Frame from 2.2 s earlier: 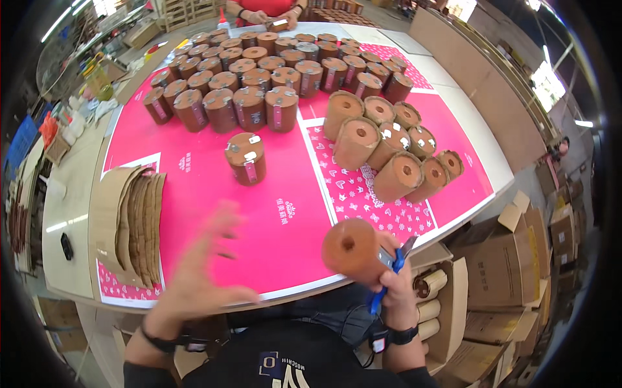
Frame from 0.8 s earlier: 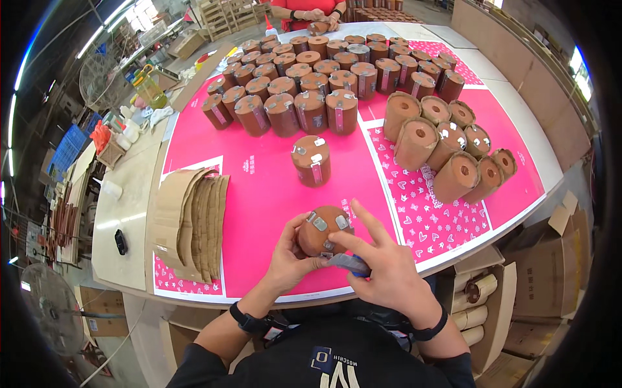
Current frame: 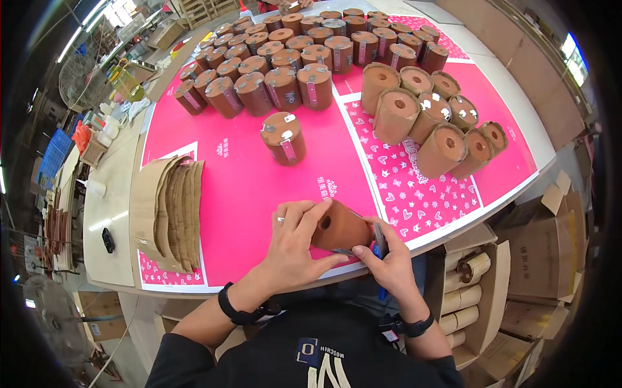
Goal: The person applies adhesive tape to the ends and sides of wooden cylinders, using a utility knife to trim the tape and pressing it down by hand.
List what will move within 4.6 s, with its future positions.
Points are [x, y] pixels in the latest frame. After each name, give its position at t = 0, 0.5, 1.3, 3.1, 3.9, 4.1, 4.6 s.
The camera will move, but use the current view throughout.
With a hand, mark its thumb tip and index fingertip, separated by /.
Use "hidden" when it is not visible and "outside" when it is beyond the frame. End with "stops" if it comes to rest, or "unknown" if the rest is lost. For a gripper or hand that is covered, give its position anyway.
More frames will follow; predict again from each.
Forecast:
blue utility knife: [380, 254] [404, 273] [363, 300] [326, 237] [324, 233] [322, 237] [333, 240]
brown wooden cylinder with metal fittings: [340, 228] [357, 240] [349, 239] stops
left hand: [342, 256]/[327, 201] [355, 262]/[343, 208] [330, 280]/[314, 240] [320, 231]/[288, 237] [318, 228]/[286, 237] [318, 230]/[288, 238] [328, 234]/[293, 244]
right hand: [353, 250]/[366, 222] [399, 262]/[400, 236] [360, 287]/[363, 279] [334, 273]/[356, 212] stops

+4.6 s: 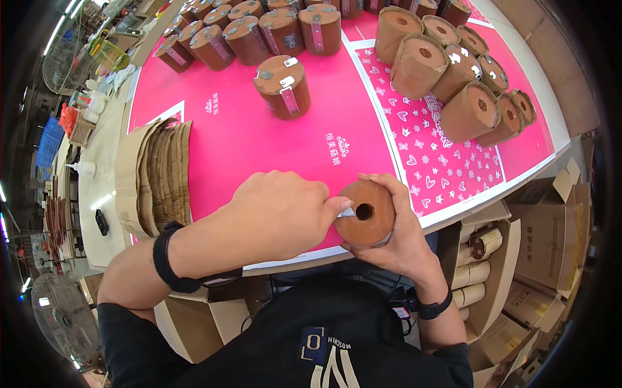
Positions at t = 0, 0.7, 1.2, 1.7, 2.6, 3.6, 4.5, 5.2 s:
blue utility knife: [345, 211] [272, 188] [280, 181] [334, 215] [342, 222] [343, 232] [330, 227] [453, 189]
brown wooden cylinder with metal fittings: [365, 212] [391, 195] [394, 202] [365, 210] [358, 212] [351, 220] [354, 218] [379, 209]
left hand: [340, 205]/[297, 216] [350, 207]/[333, 207] [354, 206]/[339, 200] [331, 206]/[294, 212] [341, 213]/[300, 218] [339, 226]/[304, 226] [325, 221]/[293, 229] [395, 219]/[383, 149]
right hand: [346, 246]/[372, 177] [374, 226]/[400, 164] [367, 228]/[395, 166] [346, 245]/[375, 179] [339, 242]/[371, 180] [341, 249]/[375, 189] [331, 243]/[375, 188] [438, 212]/[458, 176]

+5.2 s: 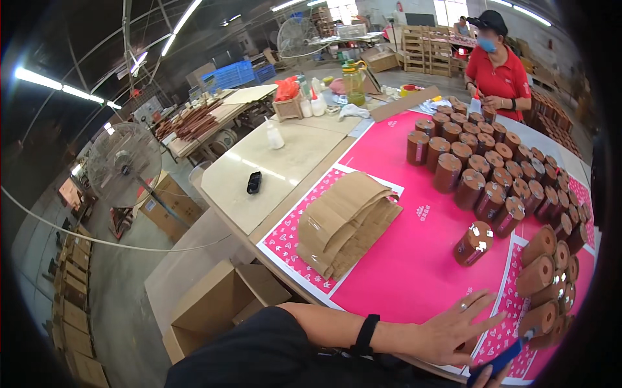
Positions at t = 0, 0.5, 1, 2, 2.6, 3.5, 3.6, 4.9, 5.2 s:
blue utility knife: [501, 360] [508, 353] [485, 374] [471, 373] [509, 337] [503, 337] [503, 337] [501, 336] [499, 343]
brown wooden cylinder with metal fittings: [466, 344] [457, 347] [453, 258] [450, 224] [453, 220] stops
left hand: [467, 356]/[499, 312] [437, 372]/[472, 337] [447, 280]/[439, 236] [440, 233]/[455, 210] [447, 252]/[430, 220] stops
right hand: [486, 367]/[507, 355] [498, 359]/[512, 349] [471, 376]/[486, 366] [454, 374]/[471, 364] [493, 342]/[506, 331] [489, 335]/[507, 332] [489, 335]/[507, 332] [488, 333]/[503, 331] [489, 341]/[503, 336]

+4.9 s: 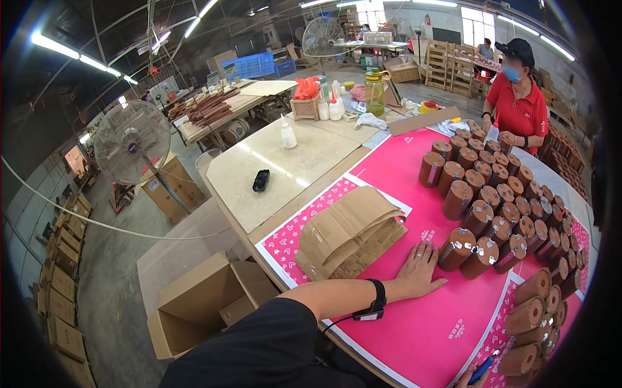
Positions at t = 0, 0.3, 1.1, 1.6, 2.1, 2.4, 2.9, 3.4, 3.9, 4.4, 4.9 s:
blue utility knife: [482, 370] [479, 376] [474, 371] [473, 370] [474, 368] [470, 368] [466, 369] [463, 371] [461, 375] [460, 377] [474, 379]
brown wooden cylinder with metal fittings: [456, 249] [456, 249] [456, 249] [456, 249] [479, 246] [485, 249] [505, 249] [525, 238] [542, 226] stops
brown wooden cylinder with metal fittings: [479, 258] [479, 258] [479, 258] [479, 258] [499, 261] [504, 265] [522, 262] [539, 251] [554, 239] stops
right hand: [470, 365]/[485, 365] [469, 373]/[483, 369] [462, 370]/[466, 376] [462, 369]/[464, 378] [463, 367]/[465, 376] [460, 367]/[462, 375] [457, 367]/[465, 368] [453, 370]/[464, 369] [449, 374]/[462, 371] [452, 372]/[463, 370] [467, 372]/[470, 375]

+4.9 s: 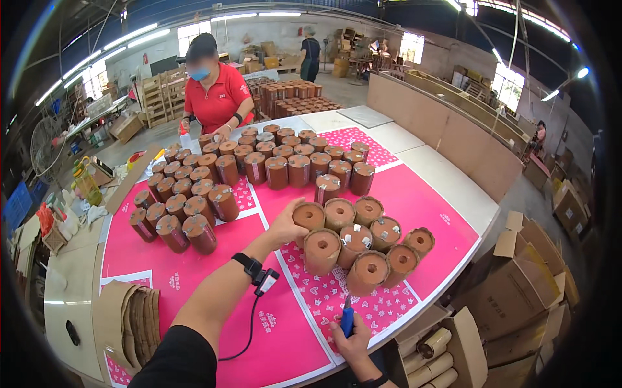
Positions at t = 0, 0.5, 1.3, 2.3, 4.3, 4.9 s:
blue utility knife: [347, 318] [330, 312] [324, 359] [318, 365] [348, 365] [363, 353]
brown wooden cylinder with hole: [308, 219] [245, 334] [285, 368] [291, 371] [329, 369] [338, 370]
brown paper wrapper: [303, 231] [243, 336] [286, 370] [290, 372] [280, 385] [277, 384]
left hand: [307, 235]/[305, 202] [244, 316]/[235, 313] [280, 336]/[273, 340] [285, 344]/[287, 347] [271, 376]/[281, 356] [262, 379]/[276, 365]
right hand: [330, 323]/[339, 320] [319, 320]/[331, 307] [309, 367]/[312, 354] [323, 368]/[322, 359] [333, 375]/[355, 346] [347, 365]/[361, 343]

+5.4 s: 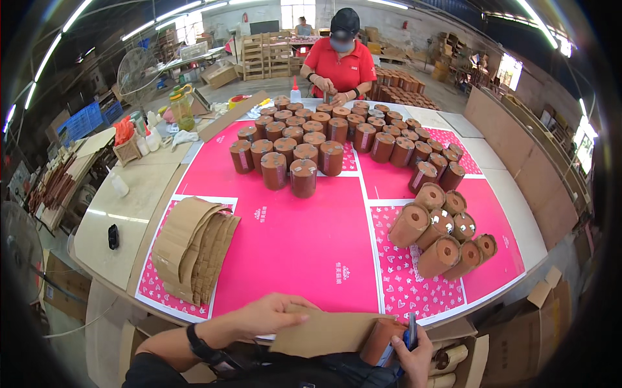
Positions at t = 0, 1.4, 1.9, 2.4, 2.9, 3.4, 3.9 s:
blue utility knife: [411, 333] [396, 321] [442, 266] [405, 222] [416, 273] [390, 331] [402, 339]
brown wooden cylinder with hole: [383, 342] [349, 280] [316, 272] [322, 270] [325, 262] [352, 210] [349, 178]
brown paper wrapper: [325, 333] [189, 238] stops
paper-wrapped wooden cylinder: [409, 224] [409, 224] [409, 224] [410, 222] [386, 274] [373, 314] [378, 318]
left hand: [306, 314]/[316, 309] [340, 309]/[335, 269] [320, 295]/[305, 260] [325, 294]/[309, 256] [331, 284]/[313, 250] [356, 224]/[344, 192] [363, 193]/[350, 162]
right hand: [394, 339]/[406, 327] [375, 320]/[395, 301] [434, 266]/[447, 253] [400, 229]/[410, 212] [398, 283]/[410, 264] [375, 333]/[388, 318] [380, 337]/[397, 326]

